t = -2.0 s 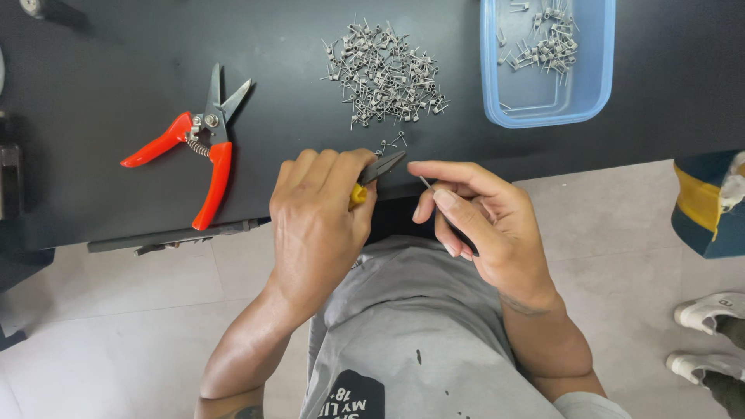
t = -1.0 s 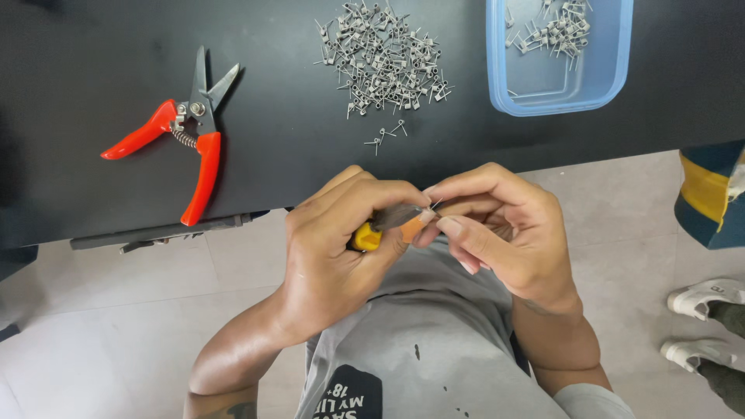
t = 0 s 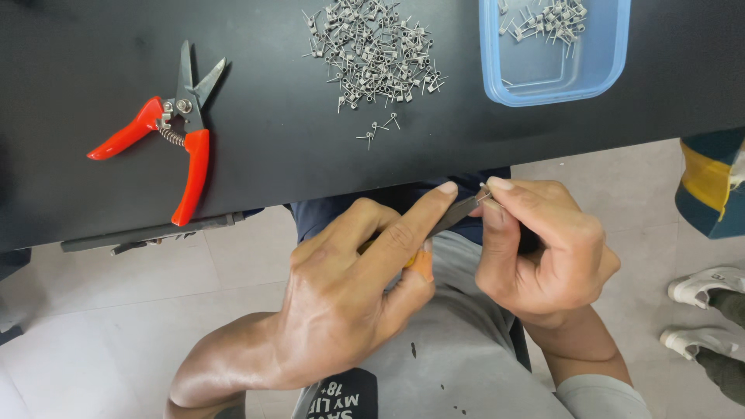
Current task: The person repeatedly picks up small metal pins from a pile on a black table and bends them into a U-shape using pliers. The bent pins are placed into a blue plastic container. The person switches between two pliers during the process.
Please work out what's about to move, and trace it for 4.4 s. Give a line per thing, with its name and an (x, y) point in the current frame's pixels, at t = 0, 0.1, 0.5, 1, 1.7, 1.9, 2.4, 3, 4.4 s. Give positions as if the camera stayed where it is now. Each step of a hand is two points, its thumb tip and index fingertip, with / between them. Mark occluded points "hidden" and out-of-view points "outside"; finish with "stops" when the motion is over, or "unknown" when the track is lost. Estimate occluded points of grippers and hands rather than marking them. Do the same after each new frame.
yellow-handled needle-nose pliers: (433, 230) (435, 237) (422, 248) (414, 237) (432, 250) (426, 242) (423, 244) (366, 144) (426, 239)
black-handled metal rod tool: (510, 219) (512, 225) (509, 252) (504, 234) (514, 249) (511, 249) (522, 245) (498, 178) (503, 229)
small metal spring pin: (484, 194) (488, 200) (488, 224) (498, 202) (502, 229) (500, 225) (512, 228) hidden hidden
small metal spring pin: (368, 137) (368, 137) (368, 137) (368, 137) (368, 137) (368, 137) (368, 137) hidden (481, 208)
left hand: (413, 234)/(442, 193) (416, 241)/(443, 202) (414, 242)/(437, 204) (396, 232)/(432, 201) (397, 242)/(456, 213) (393, 233)/(451, 208) (376, 239)/(446, 209) (377, 138)/(364, 134) (412, 237)/(434, 198)
right hand: (494, 204)/(503, 189) (500, 208)/(493, 196) (512, 218)/(507, 214) (518, 215)/(514, 206) (516, 219)/(504, 233) (510, 222)/(500, 229) (535, 228)/(534, 223) (495, 154)/(488, 118) (496, 206)/(494, 199)

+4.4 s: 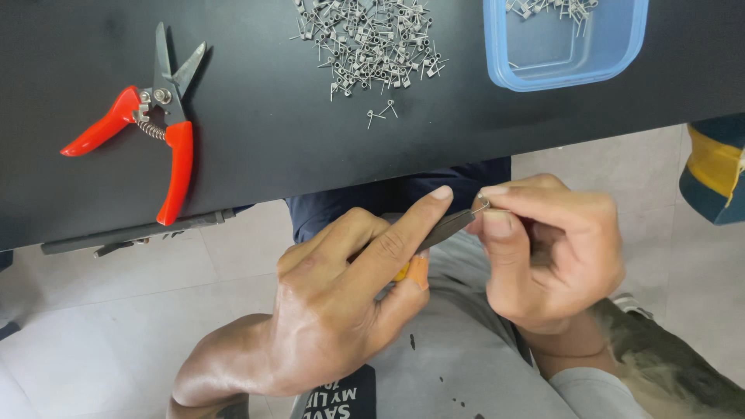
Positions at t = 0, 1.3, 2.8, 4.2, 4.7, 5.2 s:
yellow-handled needle-nose pliers: (426, 241) (437, 237) (230, 175) (443, 253) (434, 264) (183, 166)
red-handled shears: (156, 108) (156, 108) (156, 108) (513, 259) (495, 274) (199, 111)
black-handled metal rod tool: (508, 228) (515, 244) (601, 250) hidden (594, 214) (578, 178)
small metal spring pin: (483, 205) (510, 215) (639, 230) hidden hidden hidden
left hand: (411, 238)/(434, 198) (415, 226)/(467, 196) (287, 175)/(264, 128) (525, 294)/(510, 214) (508, 293)/(493, 218) (252, 142)/(186, 100)
right hand: (500, 205)/(497, 196) (526, 229)/(535, 217) (621, 237)/(625, 230) (605, 219)/(585, 212) (602, 221)/(576, 214) (588, 146)/(613, 88)

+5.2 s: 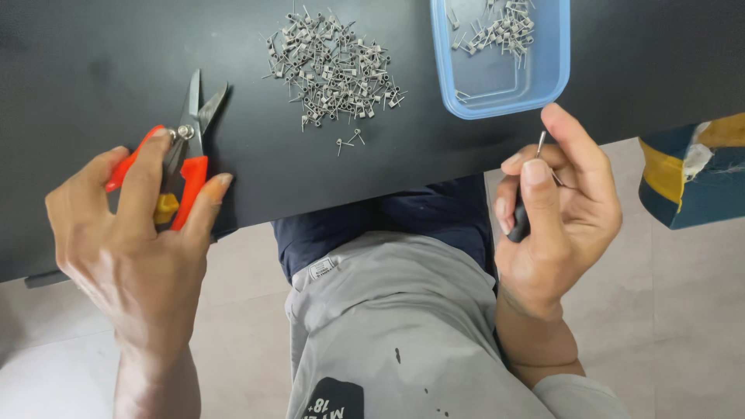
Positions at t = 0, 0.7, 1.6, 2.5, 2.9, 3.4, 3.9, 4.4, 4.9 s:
yellow-handled needle-nose pliers: (166, 196) (328, 182) hidden (398, 237) (390, 256) (386, 248) (393, 251) (398, 252) (387, 246)
black-handled metal rod tool: (527, 192) (408, 202) (447, 243) (476, 222) (476, 240) (463, 232) (469, 250) (477, 255) (487, 248)
small metal spring pin: (341, 143) (374, 168) (418, 217) (451, 198) (452, 217) (453, 208) (460, 225) (470, 234) (480, 231)
left hand: (232, 170)/(168, 135) (333, 176)/(343, 171) (382, 226)/(398, 211) (387, 240)/(410, 192) (384, 252)/(403, 211) (377, 247)/(395, 208) (385, 243)/(420, 212) (352, 248)/(418, 218) (347, 245)/(405, 206)
right hand: (531, 163)/(551, 112) (400, 189)/(385, 169) (445, 219)/(408, 195) (458, 206)/(473, 198) (469, 220)/(466, 210) (462, 223)/(455, 210) (478, 232)/(483, 224) (473, 228)/(466, 237) (490, 229)/(492, 224)

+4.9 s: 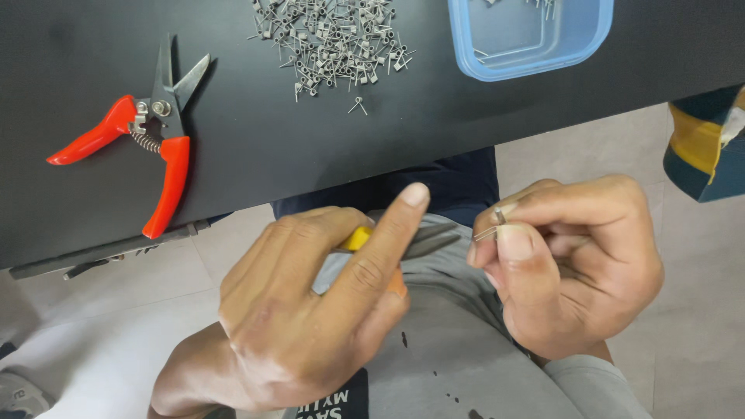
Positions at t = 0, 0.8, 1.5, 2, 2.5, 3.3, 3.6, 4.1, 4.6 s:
yellow-handled needle-nose pliers: (393, 241) (367, 169) (406, 199) (421, 231) (410, 242) (418, 238) (422, 250) (416, 239) (333, 185)
black-handled metal rod tool: (508, 241) (448, 194) (504, 185) (510, 212) (505, 238) (498, 238) (518, 241) (516, 235) (539, 162)
small metal spring pin: (359, 102) (417, 131) (476, 160) (484, 188) (482, 211) (490, 209) (510, 219) (506, 210) (537, 139)
left hand: (348, 240)/(414, 196) (377, 139)/(386, 133) (396, 199)/(419, 150) (411, 231)/(439, 182) (410, 243)/(438, 198) (395, 216)/(449, 190) (385, 235)/(449, 208) (369, 230)/(440, 191) (332, 179)/(358, 134)
right hand: (512, 220)/(514, 212) (441, 167)/(413, 137) (486, 158)/(502, 149) (497, 196)/(510, 183) (503, 207)/(501, 214) (510, 218)/(515, 210) (523, 208)/(507, 218) (511, 214)/(510, 208) (552, 147)/(551, 159)

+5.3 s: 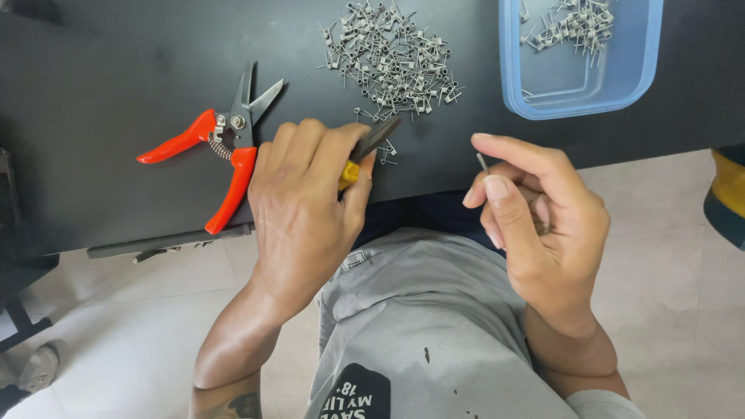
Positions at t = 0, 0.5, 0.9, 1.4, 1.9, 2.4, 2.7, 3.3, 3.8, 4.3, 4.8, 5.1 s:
yellow-handled needle-nose pliers: (359, 156) (379, 244) (396, 218) (434, 227) (448, 256) (440, 259) (440, 247) (457, 255) (458, 256) (444, 259) (377, 175) (359, 204)
black-handled metal rod tool: (495, 189) (450, 236) (506, 215) (526, 227) (535, 246) (529, 265) (527, 243) (529, 261) (543, 260) (547, 255) (530, 190) (446, 231)
small metal spring pin: hidden (418, 194) (475, 186) (495, 199) (511, 220) (508, 236) (522, 217) (523, 235) (537, 238) (536, 238) hidden hidden
small metal spring pin: (385, 161) (385, 161) (385, 161) (385, 161) (385, 161) (385, 161) (385, 161) (385, 161) (385, 161) (385, 161) (395, 175) (401, 185)
left hand: (362, 153)/(362, 136) (370, 213)/(404, 197) (421, 212)/(417, 186) (417, 219)/(452, 184) (442, 251)/(469, 211) (441, 259)/(469, 222) (426, 244)/(460, 209) (431, 243)/(486, 216) (424, 244)/(488, 220) (405, 251)/(471, 221) (380, 167)/(377, 163) (388, 186)/(385, 183)
right hand: (498, 176)/(487, 140) (446, 215)/(426, 193) (486, 195)/(479, 179) (501, 197)/(512, 193) (521, 227)/(525, 211) (523, 240)/(519, 243) (532, 236)/(531, 217) (540, 236)/(541, 232) (547, 239)/(537, 241) (557, 240)/(558, 237) (533, 170)/(533, 124) (445, 205)/(412, 183)

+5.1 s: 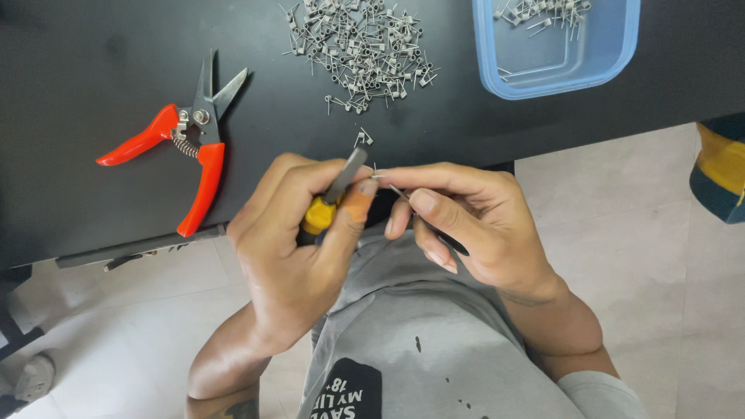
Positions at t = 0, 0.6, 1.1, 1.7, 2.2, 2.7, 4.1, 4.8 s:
yellow-handled needle-nose pliers: (331, 198) (350, 203) (366, 208) (400, 232) (401, 251) (406, 245) (420, 241) (374, 219)
black-handled metal rod tool: (426, 221) (458, 251) (487, 200) (492, 219) (494, 250) (502, 231) (512, 245) (530, 203)
small metal spring pin: (376, 175) (426, 232) (450, 173) (464, 194) (475, 218) (498, 201) (508, 221) (523, 186)
left hand: (360, 176)/(357, 174) (400, 237)/(411, 233) (385, 205)/(388, 165) (395, 229)/(415, 187) (398, 244)/(424, 205) (387, 236)/(425, 204) (374, 230)/(446, 202) (351, 210)/(393, 172)
right hand: (424, 193)/(389, 172) (451, 249)/(416, 215) (459, 178)/(453, 169) (476, 202)/(481, 188) (500, 214)/(499, 210) (517, 221)/(515, 204) (519, 221)/(516, 216) (540, 191)/(545, 195)

